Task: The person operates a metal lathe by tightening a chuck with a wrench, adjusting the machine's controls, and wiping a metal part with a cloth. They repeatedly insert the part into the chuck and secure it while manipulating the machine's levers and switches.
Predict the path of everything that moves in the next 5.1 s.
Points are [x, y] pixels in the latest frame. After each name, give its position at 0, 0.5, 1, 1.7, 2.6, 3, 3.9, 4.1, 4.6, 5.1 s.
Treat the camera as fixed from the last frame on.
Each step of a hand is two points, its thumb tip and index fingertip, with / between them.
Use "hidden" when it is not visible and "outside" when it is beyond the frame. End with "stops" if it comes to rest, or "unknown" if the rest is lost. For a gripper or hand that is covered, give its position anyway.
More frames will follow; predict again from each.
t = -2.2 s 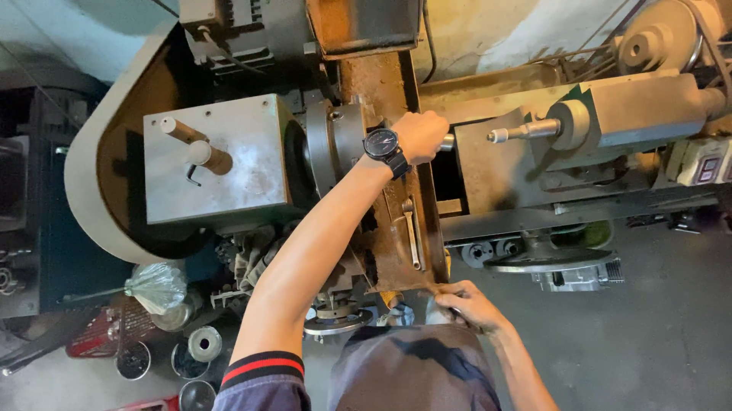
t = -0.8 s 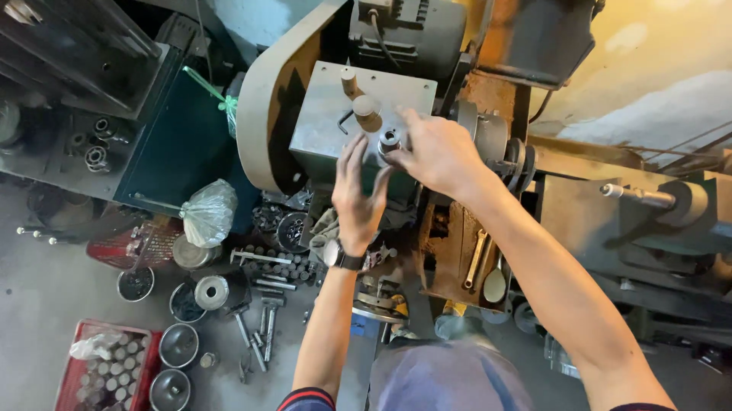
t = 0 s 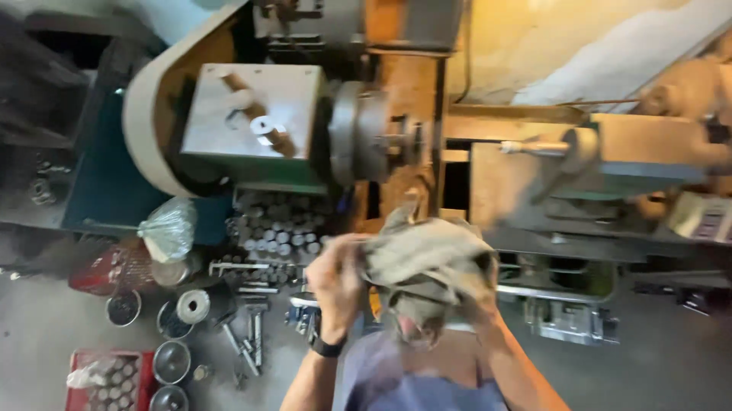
grey-brown cloth rag: [423, 265] [592, 294] [519, 261] [526, 308] [426, 279] [410, 232] [415, 220] [390, 199] [401, 228] [395, 189]
round lathe chuck: [368, 135] [368, 135] [368, 135] [368, 135] [371, 141] [355, 154] [357, 142] [335, 152] [349, 144] [363, 130]
left hand: [361, 246]/[366, 237] [490, 295]/[478, 287] [490, 259]/[492, 258] [561, 283]/[552, 262] [363, 101]/[343, 101] [334, 148]/[312, 133] [338, 75]/[331, 60] [345, 90]/[328, 87] [354, 88]/[334, 92] [353, 108]/[336, 97]
right hand: [447, 270]/[456, 247] [647, 287]/[620, 245] [638, 267]/[645, 258] [609, 324]/[579, 303] [435, 248]/[443, 217] [431, 193]/[430, 158] [445, 172]/[442, 156] [432, 177]/[427, 152] [424, 188]/[416, 182] [423, 180]/[411, 151]

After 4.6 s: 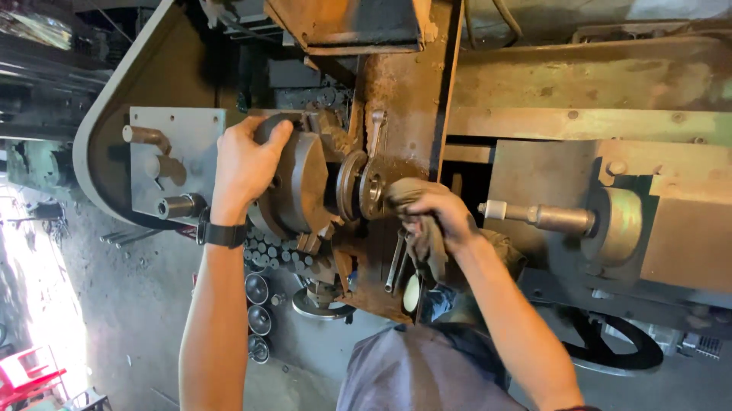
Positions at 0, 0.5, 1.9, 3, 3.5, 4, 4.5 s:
grey-brown cloth rag: [419, 223] [398, 192] [336, 297] [330, 318] [322, 274] [351, 302] [351, 291]
smooth steel cylindrical plug: [170, 208] [170, 208] [161, 184] [328, 336] [348, 339] [365, 279] [363, 304]
round lathe chuck: [300, 183] [297, 183] [282, 207] stops
left hand: [283, 124]/[271, 123] [273, 165]/[258, 147] [351, 313]/[345, 291] [340, 303]/[342, 301] [324, 299]/[319, 271] [372, 318]/[366, 300] [385, 316]/[367, 285]
right hand: [406, 218]/[400, 205] [399, 213]/[378, 182] [179, 200]/[184, 155] [347, 349]/[318, 343] [345, 353]/[337, 317] [324, 344]/[329, 315] [335, 336]/[336, 316]

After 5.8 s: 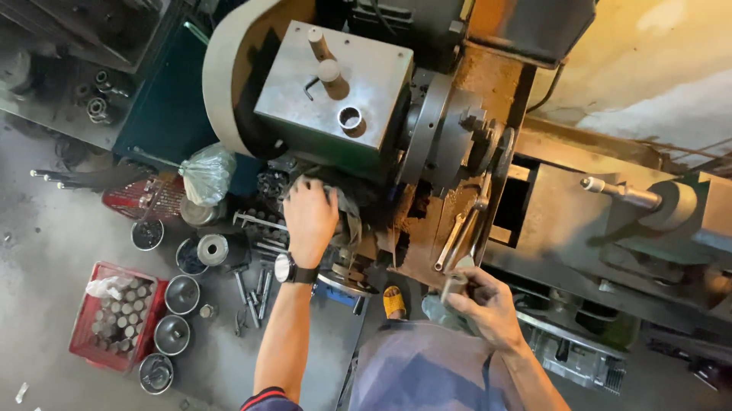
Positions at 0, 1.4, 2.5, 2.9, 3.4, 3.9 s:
grey-brown cloth rag: [341, 211] [322, 210] stops
splined hollow metal sleeve: [350, 119] [529, 242] [474, 165] [470, 164] [465, 165] [460, 170]
round lathe chuck: [444, 135] [444, 135] [416, 136] [410, 137] [405, 139] [402, 139]
left hand: [332, 196]/[317, 186] [497, 259]/[510, 231] [411, 115]/[413, 91] [410, 113]/[412, 90] [411, 112]/[415, 88] [441, 130]/[450, 114]
right hand: [451, 299]/[451, 278] [509, 265]/[516, 238] [468, 182]/[476, 164] [464, 181]/[476, 161] [462, 178]/[476, 159] [489, 154]/[467, 149]

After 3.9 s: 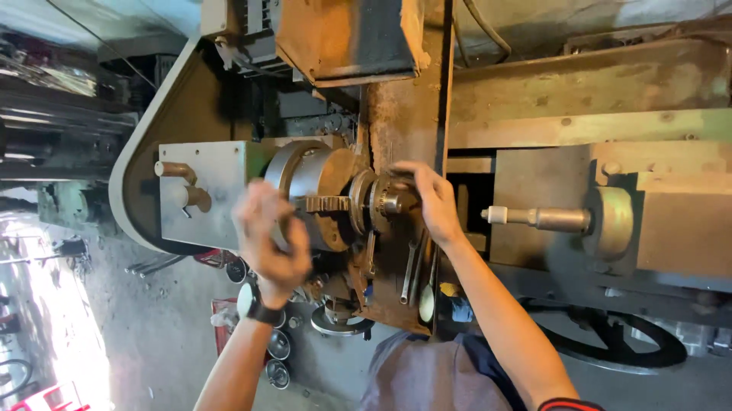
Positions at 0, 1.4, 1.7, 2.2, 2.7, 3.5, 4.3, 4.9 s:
round lathe chuck: [315, 196] [315, 196] [315, 196] [315, 196] [338, 176] [343, 159] [345, 169] [332, 143]
long steel wrench: [419, 265] [419, 265] [419, 265] [419, 265] [419, 265] [437, 238] [385, 300] [396, 259]
left hand: [291, 217]/[288, 202] [378, 246]/[397, 220] [380, 249]/[393, 221] [371, 261]/[389, 237] [290, 151]/[269, 130] [290, 147]/[274, 134] [306, 190]/[282, 166] [437, 149]/[454, 128]
right hand: [418, 170]/[397, 168] [388, 147]/[368, 169] [392, 148]/[370, 171] [392, 156]/[368, 182] [441, 257]/[445, 250] [448, 269]/[461, 267] [421, 332]/[394, 315] [412, 266]/[398, 252]

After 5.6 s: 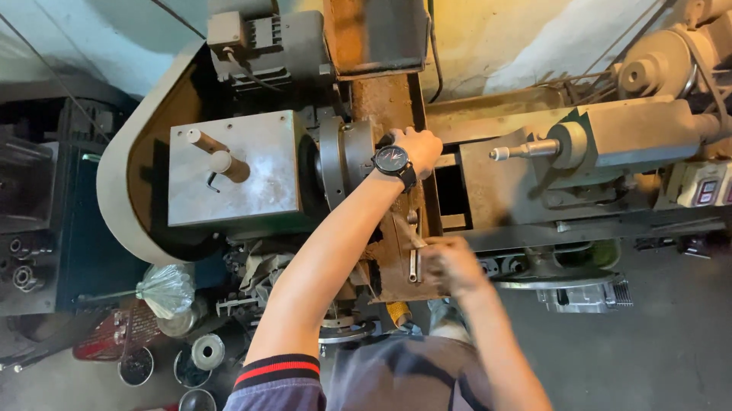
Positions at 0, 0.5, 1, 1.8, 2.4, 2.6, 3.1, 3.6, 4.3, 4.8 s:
long steel wrench: [412, 234] [412, 237] [403, 234] [399, 242] [396, 234] [393, 239] [391, 245] [400, 238] [391, 238] [388, 240]
right hand: [422, 252]/[408, 250] [421, 255]/[409, 253] [417, 256]/[404, 252] [407, 254]/[393, 251] [403, 251]/[391, 251] [399, 254]/[387, 252] [395, 257]/[382, 253] [406, 253]/[393, 253] [393, 250]/[381, 247] [390, 249]/[377, 244]

